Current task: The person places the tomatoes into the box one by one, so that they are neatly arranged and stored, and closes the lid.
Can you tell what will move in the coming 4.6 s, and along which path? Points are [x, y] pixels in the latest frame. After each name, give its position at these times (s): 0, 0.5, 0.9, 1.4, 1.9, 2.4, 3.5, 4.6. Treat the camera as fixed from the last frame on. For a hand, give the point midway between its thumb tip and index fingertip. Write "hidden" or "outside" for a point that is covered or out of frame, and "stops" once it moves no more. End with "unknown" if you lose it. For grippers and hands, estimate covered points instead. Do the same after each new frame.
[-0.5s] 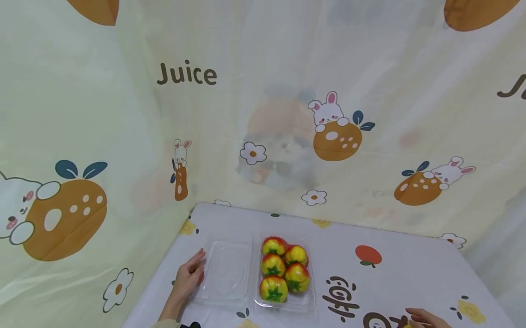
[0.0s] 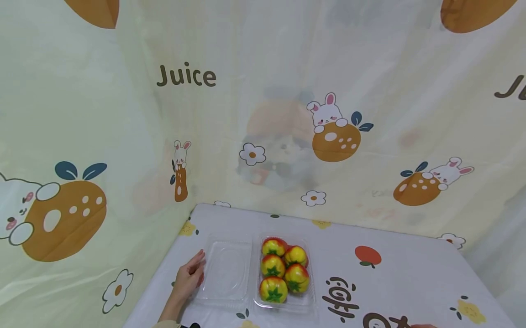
yellow-red tomato: hidden [396, 322] [345, 288] [310, 283] [306, 289] [303, 289] [298, 291] [300, 291]

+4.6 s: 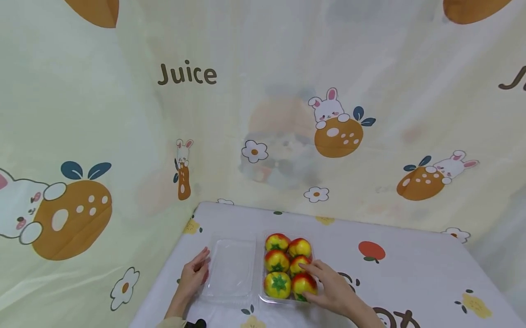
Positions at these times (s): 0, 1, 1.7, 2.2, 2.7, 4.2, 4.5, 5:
clear plastic box lid: [231, 268] [231, 268] [231, 268] [231, 267] [229, 259] [249, 250] [257, 247] [262, 247]
left hand: [219, 254] [220, 253] [219, 254] [219, 252] [218, 237] [255, 210] [262, 211] [272, 215]
right hand: [306, 277] [321, 272] [324, 267] [325, 266] [324, 268] [327, 268] stops

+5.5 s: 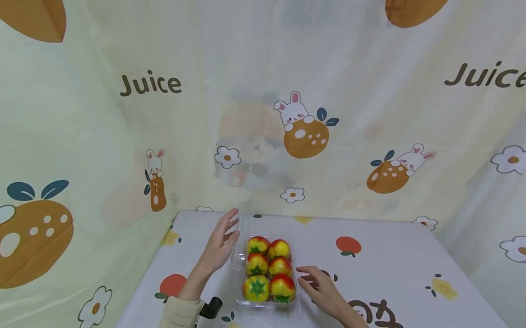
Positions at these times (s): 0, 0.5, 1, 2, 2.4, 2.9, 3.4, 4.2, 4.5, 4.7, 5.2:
clear plastic box lid: [242, 251] [249, 252] [256, 253] [268, 260] [270, 263] stops
left hand: [248, 218] [252, 222] [257, 227] [279, 238] [283, 243] [285, 248] [286, 250] stops
right hand: [304, 270] [306, 270] [308, 272] [312, 250] [303, 229] [293, 229] [294, 233] [296, 234] [300, 246] [303, 259] [306, 282]

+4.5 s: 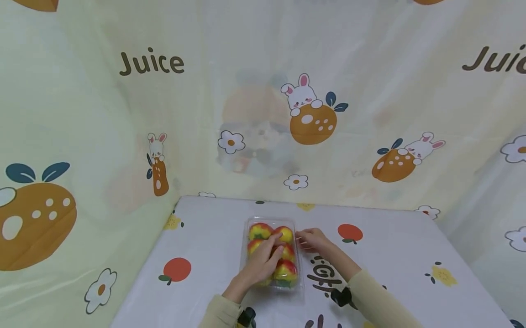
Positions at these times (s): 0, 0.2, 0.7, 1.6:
right hand: [303, 234] [306, 246] [309, 269] [308, 285]

